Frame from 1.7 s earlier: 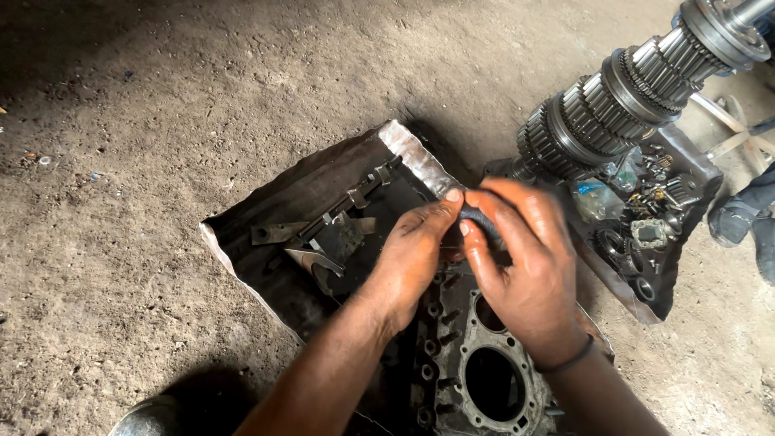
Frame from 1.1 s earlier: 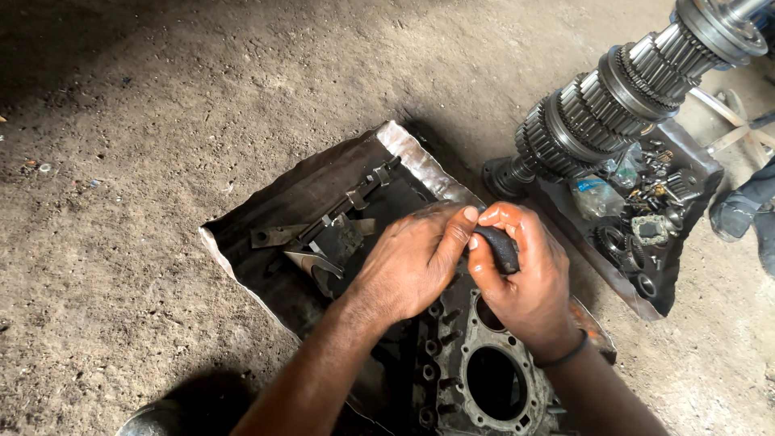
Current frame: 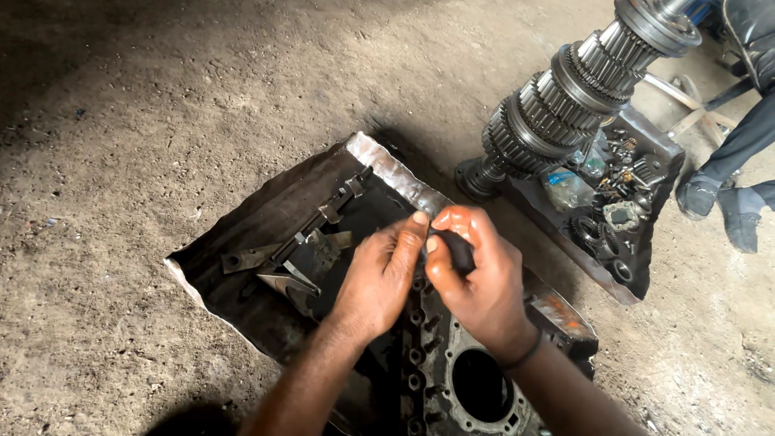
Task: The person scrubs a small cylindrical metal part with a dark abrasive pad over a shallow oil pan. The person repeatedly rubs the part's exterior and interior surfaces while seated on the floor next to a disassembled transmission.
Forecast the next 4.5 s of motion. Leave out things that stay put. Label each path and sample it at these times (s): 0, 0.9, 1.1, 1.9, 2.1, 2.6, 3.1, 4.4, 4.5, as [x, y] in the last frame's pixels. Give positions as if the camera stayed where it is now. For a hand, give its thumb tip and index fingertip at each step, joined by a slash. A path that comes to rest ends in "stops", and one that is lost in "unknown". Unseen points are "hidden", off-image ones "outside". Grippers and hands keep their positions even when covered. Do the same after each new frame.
dark abrasive pad: [457, 251] [453, 246] [450, 242] [488, 265] [486, 266] [505, 277] [494, 250] [482, 264] [504, 259]
left hand: [421, 214]/[431, 227] [410, 233]/[420, 235] [429, 231]/[436, 223] [448, 223]/[471, 246] [457, 245]/[469, 272] [475, 256]/[492, 276] [465, 267]/[462, 241] [445, 216]/[458, 221] [443, 212]/[462, 230]
right hand: [432, 242]/[442, 222] [439, 237]/[444, 222] [448, 228]/[445, 222] [476, 259]/[482, 245] [471, 264]/[477, 247] [489, 274]/[495, 256] [478, 253]/[488, 236] [486, 241]/[475, 236] [479, 259]/[490, 236]

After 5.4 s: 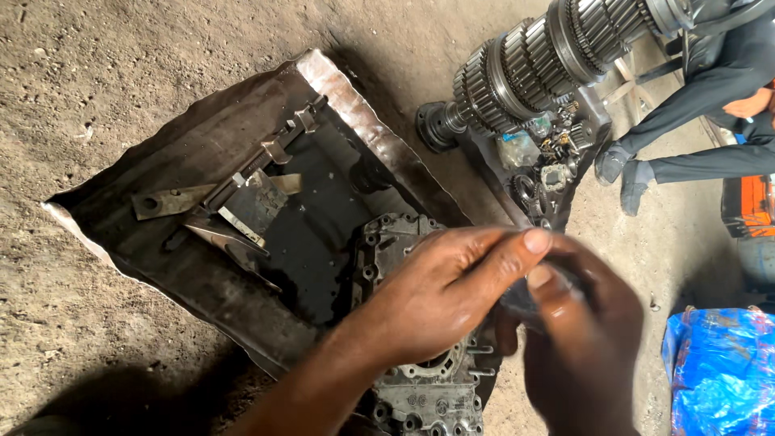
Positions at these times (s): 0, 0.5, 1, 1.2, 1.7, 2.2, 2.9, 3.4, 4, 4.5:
dark abrasive pad: [530, 298] [551, 301] [584, 306] [563, 300] [500, 300] [507, 308] [498, 294] [490, 300] [481, 302] [481, 298]
left hand: [540, 234]/[561, 274] [525, 250]/[529, 266] [530, 269]/[520, 303] [525, 269]/[536, 270] [476, 269]/[487, 258] [443, 273]/[453, 265] [453, 255]/[451, 260] [476, 267]/[476, 252] [468, 254]/[470, 280] [473, 246]/[487, 275]
right hand: [543, 275]/[519, 256] [566, 274]/[531, 255] [550, 294]/[569, 258] [574, 288]/[564, 255] [511, 287]/[497, 266] [490, 292]/[513, 277] [472, 291]/[488, 262] [474, 287]/[479, 269] [459, 297]/[479, 273] [463, 291]/[478, 266]

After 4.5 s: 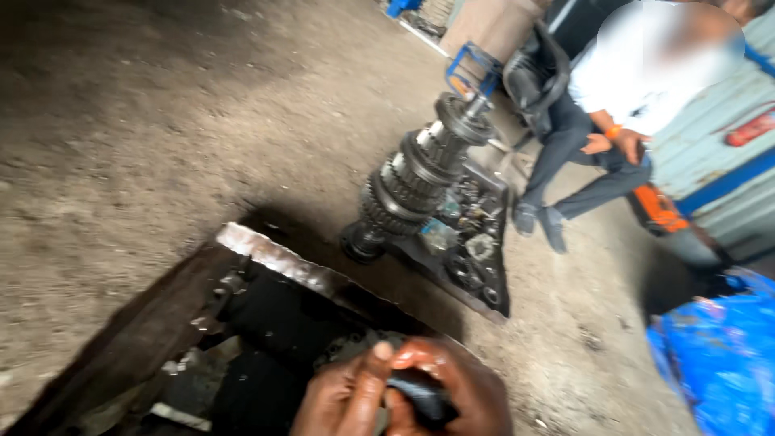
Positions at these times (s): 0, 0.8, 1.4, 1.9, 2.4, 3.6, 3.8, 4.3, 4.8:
dark abrasive pad: [419, 395] [434, 398] [427, 403] [424, 404] [426, 400] [415, 409] [424, 402] [420, 402] [413, 410]
left hand: [388, 354]/[415, 372] [392, 360]/[408, 364] [393, 356]/[416, 379] [401, 359]/[408, 364] [398, 358]/[403, 362] [378, 362]/[392, 364] [381, 352]/[391, 357] [379, 335]/[397, 372] [380, 341]/[401, 369]
right hand: [403, 394]/[407, 366] [417, 395]/[416, 369] [406, 403]/[415, 375] [419, 375]/[412, 360] [424, 373]/[408, 357] [402, 388]/[397, 371] [402, 406]/[406, 374] [402, 406]/[407, 372] [392, 413]/[398, 381]

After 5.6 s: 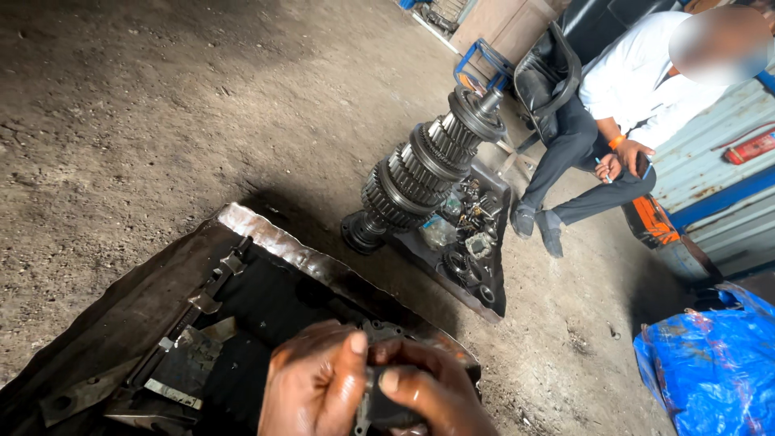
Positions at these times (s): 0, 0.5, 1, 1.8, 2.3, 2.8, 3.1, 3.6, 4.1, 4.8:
dark abrasive pad: [390, 402] [395, 390] [418, 370] [445, 358] [448, 359] [419, 365] [417, 364] [419, 373] [415, 369] [407, 366]
small cylindrical metal part: hidden hidden [382, 352] [400, 344] [402, 344] [380, 349] [382, 346] [383, 355] [378, 349] [387, 341]
left hand: [357, 340]/[354, 368] [365, 324]/[372, 354] [360, 308]/[380, 354] [399, 346]/[398, 344] [393, 348]/[396, 341] [372, 341]/[374, 353] [376, 355]/[380, 354] [375, 362]/[389, 347] [372, 354]/[387, 338] [376, 351]/[386, 332]
right hand: [389, 379]/[382, 360] [386, 377]/[389, 349] [422, 346]/[399, 333] [427, 352]/[430, 325] [424, 360]/[432, 326] [389, 373]/[398, 339] [390, 367]/[395, 341] [392, 370]/[404, 337] [385, 369]/[395, 335] [399, 352]/[397, 335]

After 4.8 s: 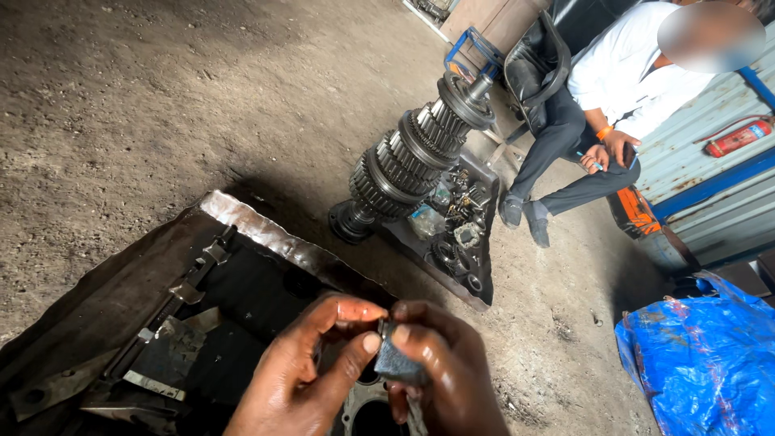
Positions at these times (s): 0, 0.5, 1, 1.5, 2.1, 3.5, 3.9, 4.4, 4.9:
dark abrasive pad: [401, 357] [404, 348] [407, 350] [409, 353] [404, 351] [398, 375] [402, 368] [413, 358] [402, 360]
small cylindrical metal part: [381, 332] [377, 329] [379, 328] [367, 342] [371, 331] hidden hidden hidden hidden
left hand: [371, 342]/[380, 323] [365, 339]/[374, 316] [364, 339]/[371, 320] [361, 321]/[362, 360] [356, 320]/[355, 308] [371, 332]/[370, 318] [362, 315]/[375, 351] [369, 324]/[382, 353] [356, 312]/[374, 340]
right hand: [393, 343]/[391, 326] [397, 330]/[382, 318] [391, 350]/[389, 323] [381, 363]/[382, 327] [379, 356]/[381, 327] [394, 346]/[379, 334] [378, 378]/[380, 341] [379, 365]/[386, 331] [378, 374]/[378, 334]

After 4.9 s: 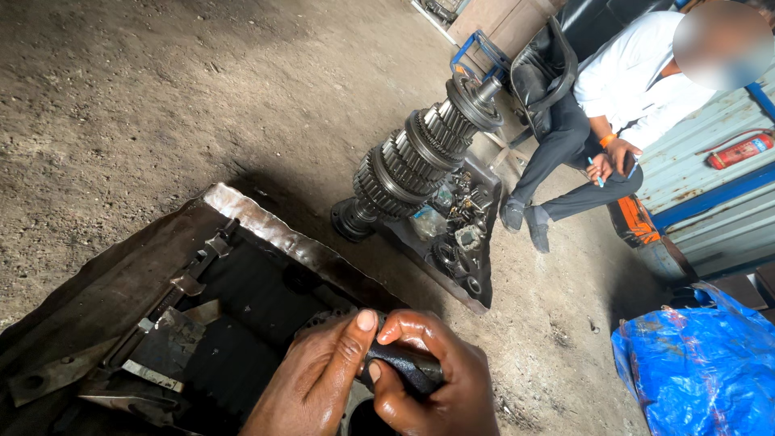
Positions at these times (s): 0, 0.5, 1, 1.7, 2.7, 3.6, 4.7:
dark abrasive pad: [408, 365] [406, 361] [404, 367] [411, 356] [413, 362] [418, 356] [453, 354]
left hand: [364, 313]/[380, 343] [368, 322]/[361, 305] [363, 316]/[371, 327] [377, 328]/[362, 317] [374, 325]/[372, 316] [371, 326]/[371, 338] [387, 303]/[383, 357]
right hand: [383, 378]/[385, 337] [380, 369]/[387, 334] [382, 373]/[389, 335] [412, 338]/[397, 321] [384, 368]/[390, 327] [395, 365]/[395, 331] [427, 361]/[431, 324]

